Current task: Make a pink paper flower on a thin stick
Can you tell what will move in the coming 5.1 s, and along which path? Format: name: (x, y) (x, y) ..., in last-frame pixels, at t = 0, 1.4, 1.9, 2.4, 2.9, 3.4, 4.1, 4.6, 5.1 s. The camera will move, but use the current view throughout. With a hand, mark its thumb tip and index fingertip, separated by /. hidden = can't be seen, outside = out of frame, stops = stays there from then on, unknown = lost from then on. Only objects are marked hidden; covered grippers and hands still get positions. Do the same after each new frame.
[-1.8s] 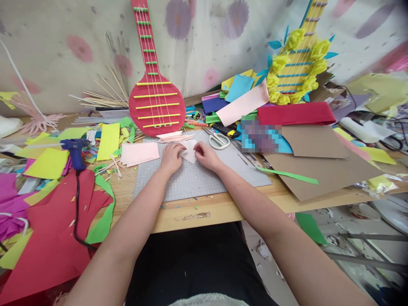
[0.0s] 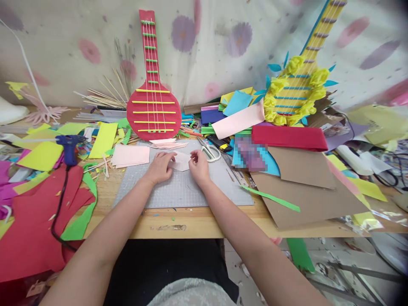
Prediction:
left hand: (168, 169)/(178, 156) (169, 167)/(175, 154) (175, 162)/(175, 155) (176, 161)/(176, 158) (177, 162)/(178, 162) (179, 163)/(178, 162) (170, 163)/(176, 159) (173, 160)/(175, 160) (174, 167)/(179, 155)
right hand: (193, 161)/(190, 154) (182, 162)/(183, 164) (181, 160)/(184, 162) (182, 159)/(185, 160) (183, 159)/(185, 160) (182, 161)/(185, 158) (189, 161)/(186, 158) (192, 163)/(186, 160) (193, 161)/(188, 158)

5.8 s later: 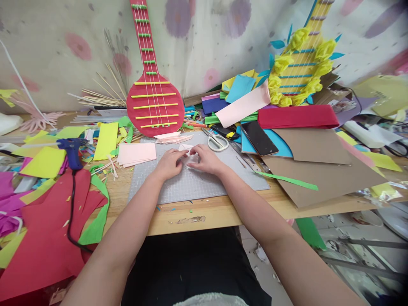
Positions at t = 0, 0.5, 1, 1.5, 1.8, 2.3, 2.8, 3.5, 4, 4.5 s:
left hand: (180, 163)/(190, 151) (177, 162)/(189, 149) (188, 156)/(188, 148) (188, 156)/(188, 149) (187, 156)/(188, 149) (187, 157)/(187, 157) (190, 158)/(188, 158) (194, 162)/(188, 158) (185, 159)/(188, 158) (174, 157)/(184, 148)
right hand: (190, 163)/(190, 156) (188, 161)/(188, 161) (194, 155)/(193, 151) (195, 155)/(194, 149) (194, 157)/(191, 153) (193, 155)/(191, 154) (193, 155)/(191, 155) (194, 155)/(191, 155) (191, 159)/(191, 155) (188, 162)/(186, 157)

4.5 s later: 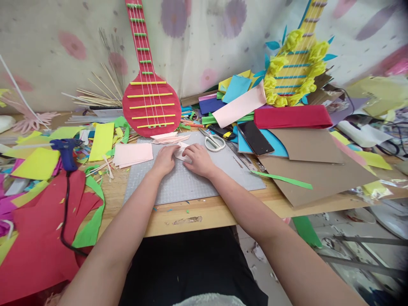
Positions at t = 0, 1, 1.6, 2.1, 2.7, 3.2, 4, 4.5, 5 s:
left hand: (171, 158)/(181, 148) (170, 160)/(175, 147) (174, 156)/(173, 148) (175, 155)/(171, 145) (175, 155)/(168, 145) (176, 155)/(177, 152) (174, 156)/(179, 155) (174, 156)/(167, 147) (174, 156)/(171, 151)
right hand: (184, 162)/(183, 157) (187, 158)/(184, 156) (188, 155)/(187, 153) (187, 153)/(187, 150) (187, 153)/(188, 153) (187, 153)/(187, 151) (192, 154)/(190, 150) (193, 154)/(193, 149) (196, 151)/(194, 147)

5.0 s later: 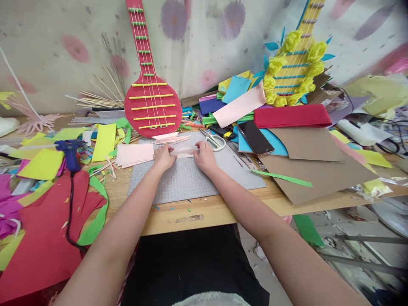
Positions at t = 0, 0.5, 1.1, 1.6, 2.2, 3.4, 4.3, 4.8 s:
small pale pink folded paper: (184, 151) (185, 145) (185, 143) (187, 145) (184, 154) stops
left hand: (175, 156)/(172, 151) (175, 144)/(171, 139) (179, 146)/(178, 135) (184, 147)/(189, 140) (170, 155)/(177, 144) (180, 156)/(179, 158) (180, 155)/(177, 158) (181, 156)/(184, 156)
right hand: (197, 151)/(195, 147) (195, 148)/(198, 142) (199, 148)/(200, 141) (198, 150)/(194, 143) (196, 154)/(190, 151) (192, 154)/(193, 150) (193, 154)/(192, 153) (191, 154)/(189, 154)

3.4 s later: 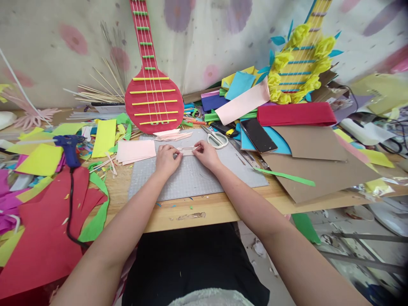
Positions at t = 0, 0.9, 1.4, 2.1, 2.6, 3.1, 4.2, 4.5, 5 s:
left hand: (182, 153)/(180, 155) (181, 153)/(179, 155) (182, 154)/(185, 154) (178, 155)/(184, 154) (174, 149)/(179, 143) (181, 144)/(182, 145) (178, 153)/(183, 151) (179, 157)/(184, 156) (181, 150)/(180, 139)

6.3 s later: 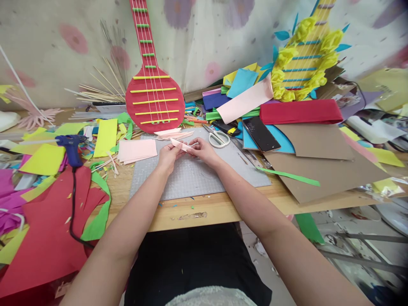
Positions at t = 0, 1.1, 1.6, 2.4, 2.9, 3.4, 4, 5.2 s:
left hand: (182, 144)/(183, 142) (175, 139)/(178, 138) (175, 139)/(177, 139) (185, 143)/(182, 144) (174, 141)/(174, 141) (179, 141)/(177, 143) (180, 139)/(180, 141) (168, 141)/(162, 139)
right hand: (185, 151)/(191, 146) (183, 150)/(191, 146) (184, 151)/(191, 147) (185, 148)/(189, 150) (188, 149)/(193, 152) (187, 151)/(189, 153) (184, 150)/(190, 152) (193, 143)/(195, 142)

